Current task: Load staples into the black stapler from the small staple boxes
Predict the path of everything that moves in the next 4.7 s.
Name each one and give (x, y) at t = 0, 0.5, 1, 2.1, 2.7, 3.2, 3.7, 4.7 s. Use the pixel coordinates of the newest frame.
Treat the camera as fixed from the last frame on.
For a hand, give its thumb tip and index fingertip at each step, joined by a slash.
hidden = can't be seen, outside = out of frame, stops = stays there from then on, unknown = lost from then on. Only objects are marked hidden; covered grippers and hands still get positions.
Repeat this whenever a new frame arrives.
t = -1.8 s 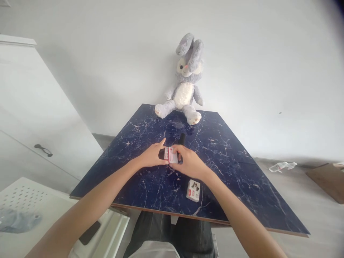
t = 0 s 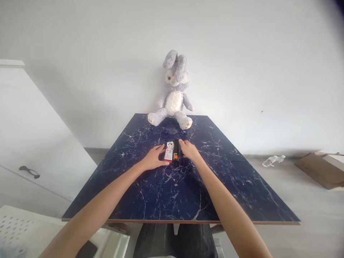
black stapler with orange tip: (176, 151) (178, 151) (177, 151) (177, 153) (225, 141) (226, 142) stops
small white box with dark picture: (170, 145) (171, 144) (171, 147) (170, 146) (217, 140) stops
red and white staple box: (169, 154) (169, 153) (169, 155) (169, 153) (218, 144) stops
red and white staple box: (168, 160) hidden hidden (169, 160) hidden hidden (220, 151) (220, 151)
left hand: (169, 164)/(167, 147) (171, 163)/(174, 142) (171, 166)/(172, 144) (172, 165)/(173, 146) (222, 154)/(219, 140) (197, 145)/(197, 140) (173, 145)/(172, 148) (172, 153)/(174, 156)
right hand: (179, 139)/(180, 143) (176, 146)/(176, 149) (176, 146)/(177, 150) (177, 146)/(178, 150) (223, 143)/(224, 141) (213, 145)/(215, 138) (177, 145)/(176, 148) (177, 149)/(176, 152)

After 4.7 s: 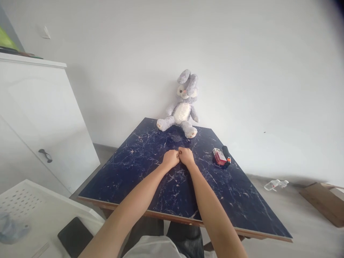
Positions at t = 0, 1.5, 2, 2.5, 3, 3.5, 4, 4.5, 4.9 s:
black stapler with orange tip: (226, 155) (226, 155) (226, 155) (226, 155) (226, 155) (228, 153) (182, 146) (155, 143) (155, 142)
small white box with dark picture: (217, 151) (217, 151) (217, 151) (217, 151) (217, 151) (218, 151) (176, 141) (150, 138) (151, 136)
red and white staple box: (220, 156) (220, 156) (220, 156) (220, 156) (220, 156) (221, 156) (175, 147) (146, 144) (147, 142)
red and white staple box: (220, 161) (220, 161) (220, 161) (220, 161) (220, 161) (221, 161) (175, 152) hidden hidden
left hand: (177, 156)/(178, 159) (176, 156)/(179, 157) (177, 155)/(178, 156) (180, 158)/(180, 161) (179, 158)/(180, 161) (154, 146)/(156, 141) (150, 147)/(151, 145) (149, 146)/(147, 140) (150, 146)/(147, 138)
right hand: (182, 153)/(181, 156) (181, 153)/(180, 155) (184, 155)/(182, 156) (185, 158)/(183, 159) (185, 159)/(183, 159) (224, 153)/(226, 155) (178, 146)/(181, 146) (159, 142)/(160, 139) (161, 145)/(158, 137)

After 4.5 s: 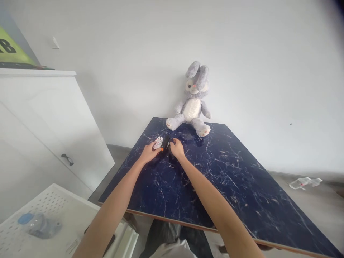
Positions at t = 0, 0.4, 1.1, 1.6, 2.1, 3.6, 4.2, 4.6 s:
black stapler with orange tip: (166, 145) (166, 142) (169, 144) (169, 142) (172, 141) stops
red and white staple box: hidden hidden (157, 147) (157, 147) (157, 147) (164, 144) (166, 145) (169, 145)
left hand: (160, 148)/(157, 142) (161, 148)/(157, 140) (153, 143)/(151, 140) (152, 144)/(153, 144) (156, 148)/(157, 146) (161, 143)/(161, 141) (161, 145)/(162, 142) (163, 147)/(165, 143)
right hand: (170, 144)/(171, 139) (171, 146)/(168, 138) (178, 146)/(177, 144) (179, 145)/(176, 146) (181, 133)/(181, 132) (178, 137)/(178, 136) (175, 140)/(174, 142) (177, 140)/(175, 143)

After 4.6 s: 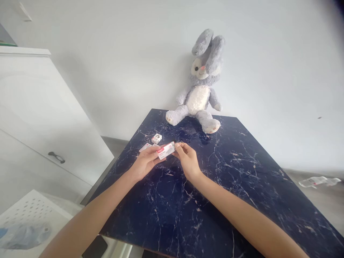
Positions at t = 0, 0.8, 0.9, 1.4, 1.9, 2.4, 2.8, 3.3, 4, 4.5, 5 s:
red and white staple box: (167, 150) (165, 148) (164, 146) (165, 147) (167, 149) (166, 149) (160, 151) (152, 153) hidden hidden (152, 152)
right hand: (177, 144)/(175, 147) (177, 142)/(175, 144) (179, 140)/(178, 142) (183, 138)/(180, 140) (179, 142)/(180, 141) (174, 146)/(171, 143) (169, 156)/(167, 145) (180, 150)/(183, 139) (176, 156)/(176, 142) stops

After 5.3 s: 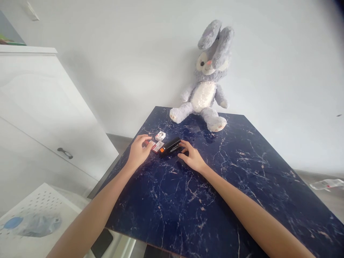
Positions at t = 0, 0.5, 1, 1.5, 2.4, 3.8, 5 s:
black stapler with orange tip: (171, 148) (171, 147) (172, 146) (173, 139) (178, 140) (172, 143) (172, 143)
small white box with dark picture: (161, 136) (161, 136) (161, 136) (161, 136) (161, 136) (150, 134) (148, 135)
red and white staple box: (150, 144) (149, 147) (151, 145) (152, 145) hidden hidden (142, 144)
red and white staple box: (158, 146) (158, 146) (158, 146) (158, 146) (164, 143) (154, 142) (151, 141)
left hand: (151, 142)/(152, 139) (143, 140)/(146, 139) (148, 143)/(151, 138) (146, 142)/(149, 140) (158, 150)/(163, 146) (157, 144)/(155, 135) (186, 168)/(193, 166)
right hand: (180, 154)/(180, 141) (180, 155)/(179, 142) (179, 153)/(178, 142) (179, 151)/(177, 142) (179, 151)/(178, 141) (190, 159)/(191, 148) (204, 157)/(205, 159)

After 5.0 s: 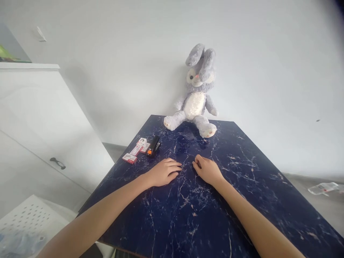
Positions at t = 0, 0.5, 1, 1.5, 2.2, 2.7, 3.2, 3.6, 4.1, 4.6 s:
black stapler with orange tip: (154, 147) (154, 147) (154, 147) (191, 172) (197, 166) (197, 165) (197, 165) (197, 165) (194, 162) (192, 162)
small white box with dark picture: (142, 142) (142, 142) (153, 141) (177, 162) (176, 154) (176, 154) (173, 157) stops
red and white staple box: (130, 158) (130, 158) (141, 169) (157, 183) (155, 194) stops
red and white staple box: (136, 150) (136, 150) (136, 150) (167, 174) (165, 166) (161, 181) (161, 181) hidden hidden hidden
red and white staple box: (145, 148) (155, 156) (166, 166) (179, 177) (175, 167) (176, 169) (176, 170) (176, 170) (174, 165) (185, 174)
left hand: (179, 174)/(185, 171) (156, 154)/(160, 154) (154, 143)/(156, 140) (172, 165)/(176, 155) (171, 171)/(174, 158) (173, 170)/(176, 163) (169, 158)/(172, 160) (177, 178)/(182, 172) (177, 175)/(179, 171) (175, 177)/(183, 173)
right hand: (196, 163)/(197, 165) (196, 163)/(199, 166) (196, 163)/(198, 165) (194, 178)/(189, 153) (197, 172)/(204, 170) (198, 171)/(198, 163) (197, 171)/(198, 165) (197, 171)/(198, 164) (197, 167)/(200, 157) (194, 173)/(192, 162)

